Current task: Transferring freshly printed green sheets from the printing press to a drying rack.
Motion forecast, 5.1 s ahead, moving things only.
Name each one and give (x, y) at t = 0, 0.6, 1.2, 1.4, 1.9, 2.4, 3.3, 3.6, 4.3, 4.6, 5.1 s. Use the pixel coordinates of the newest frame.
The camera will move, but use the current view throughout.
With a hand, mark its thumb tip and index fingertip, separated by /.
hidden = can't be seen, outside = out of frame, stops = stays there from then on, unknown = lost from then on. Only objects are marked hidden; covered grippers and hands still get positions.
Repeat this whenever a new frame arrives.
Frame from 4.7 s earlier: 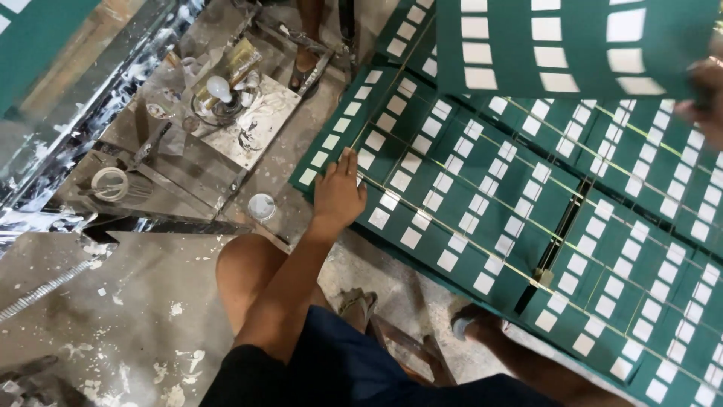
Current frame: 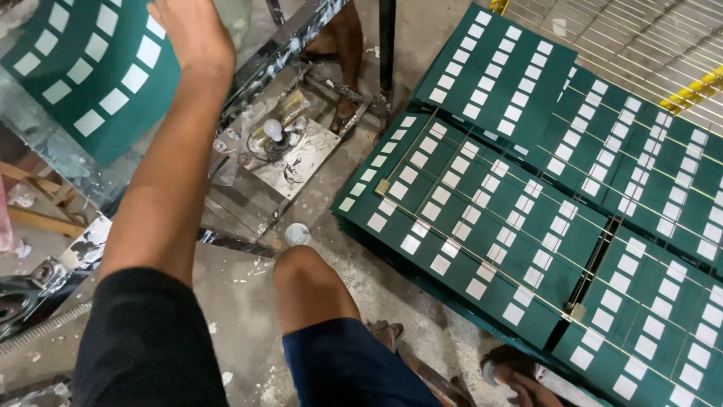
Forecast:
green sheet with white squares: (85, 66) (511, 176) (502, 274) (498, 274) (552, 236) (584, 155) (596, 130) (587, 129) (580, 128) stops
left hand: (202, 10)/outside (623, 260)/(654, 222) (417, 259)/(429, 238) (426, 249)/(435, 234) (421, 239)/(426, 216) (419, 247)/(423, 232) (487, 148)/(484, 156) (475, 134)/(478, 137) (459, 196)/(459, 199) (415, 290)/(412, 286) (424, 310)/(424, 301)
right hand: (531, 388)/(532, 377) (508, 284)/(539, 260) (627, 346)/(623, 313) (604, 336)/(605, 318) (615, 343)/(613, 329) (639, 231)/(650, 224) (640, 209)/(653, 199) (639, 208)/(651, 196) (639, 231)/(655, 224) (524, 309)/(523, 301) (494, 327)/(488, 319)

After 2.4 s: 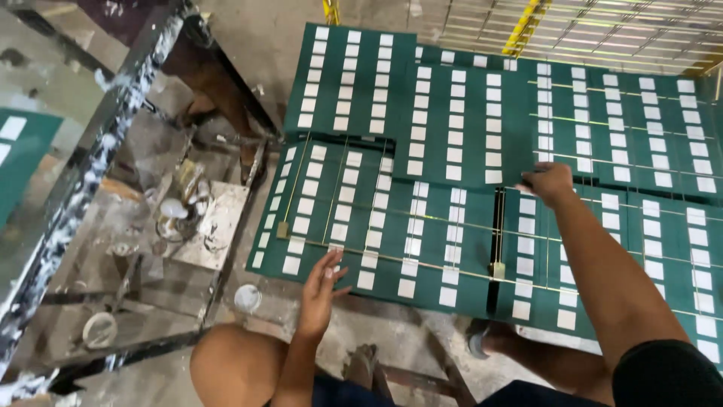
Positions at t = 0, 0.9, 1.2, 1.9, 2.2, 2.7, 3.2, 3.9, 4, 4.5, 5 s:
green sheet with white squares: (461, 124) (463, 98) (457, 99) (450, 103) stops
green sheet with white squares: (20, 153) (20, 153) (20, 153) (20, 153) (20, 153) (20, 153) (20, 153) (20, 153) (20, 153) (20, 153) outside
left hand: (328, 268)/(333, 251) (378, 147)/(379, 155) (365, 138)/(368, 140) (350, 205)/(355, 207) (341, 310)/(340, 307) (351, 327)/(352, 317) (337, 319)/(337, 310) (337, 300)/(334, 282) (327, 300)/(327, 278) (312, 281)/(309, 270) (297, 270)/(298, 263)
right hand: (525, 176)/(534, 165) (521, 155)/(530, 142) (520, 154)/(528, 140) (520, 177)/(531, 165) (449, 287)/(448, 279) (440, 310)/(434, 304) (422, 341)/(421, 336) (366, 323)/(364, 317) (333, 294)/(329, 284) (67, 152)/(71, 137) outside/(7, 174)

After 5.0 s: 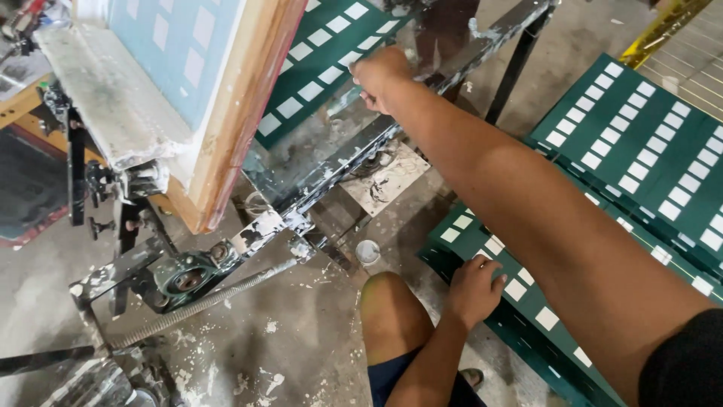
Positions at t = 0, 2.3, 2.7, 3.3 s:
green sheet with white squares: (322, 54) outside outside outside
right hand: (346, 68)/(353, 74) outside outside outside

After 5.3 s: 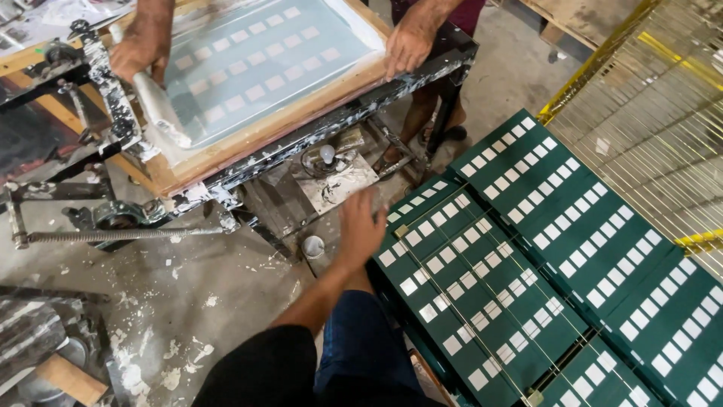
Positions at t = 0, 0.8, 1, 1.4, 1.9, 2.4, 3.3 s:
green sheet with white squares: hidden (285, 77) (276, 71) (561, 260) outside outside outside
left hand: (385, 207)/(373, 189) (317, 90)/(304, 70) (311, 102)/(320, 88) (547, 352)/(559, 348) (552, 324)/(552, 286) (593, 373)/(602, 360) (538, 393)/(533, 377)

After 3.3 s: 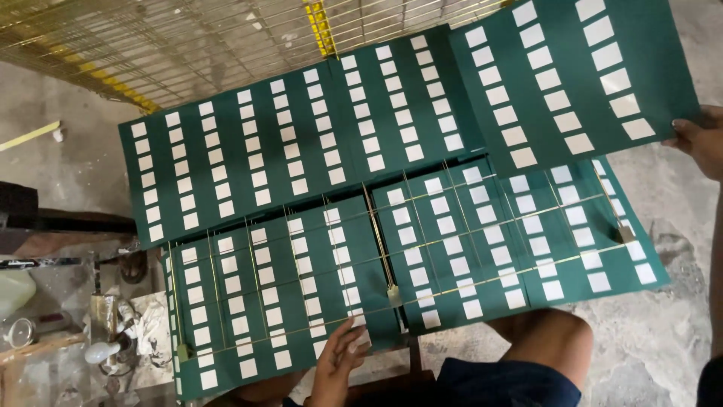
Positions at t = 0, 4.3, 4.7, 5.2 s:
left hand: (351, 344)/(349, 322) outside outside outside

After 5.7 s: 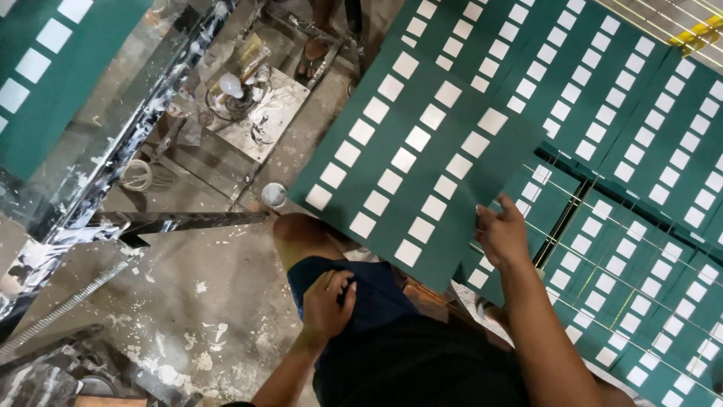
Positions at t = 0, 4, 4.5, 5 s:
green sheet with white squares: (412, 164) (386, 156) stops
green sheet with white squares: (45, 62) (45, 62) (45, 62) outside
left hand: (353, 284)/(350, 276) (258, 194)/(235, 179) (140, 48)/(88, 53) outside

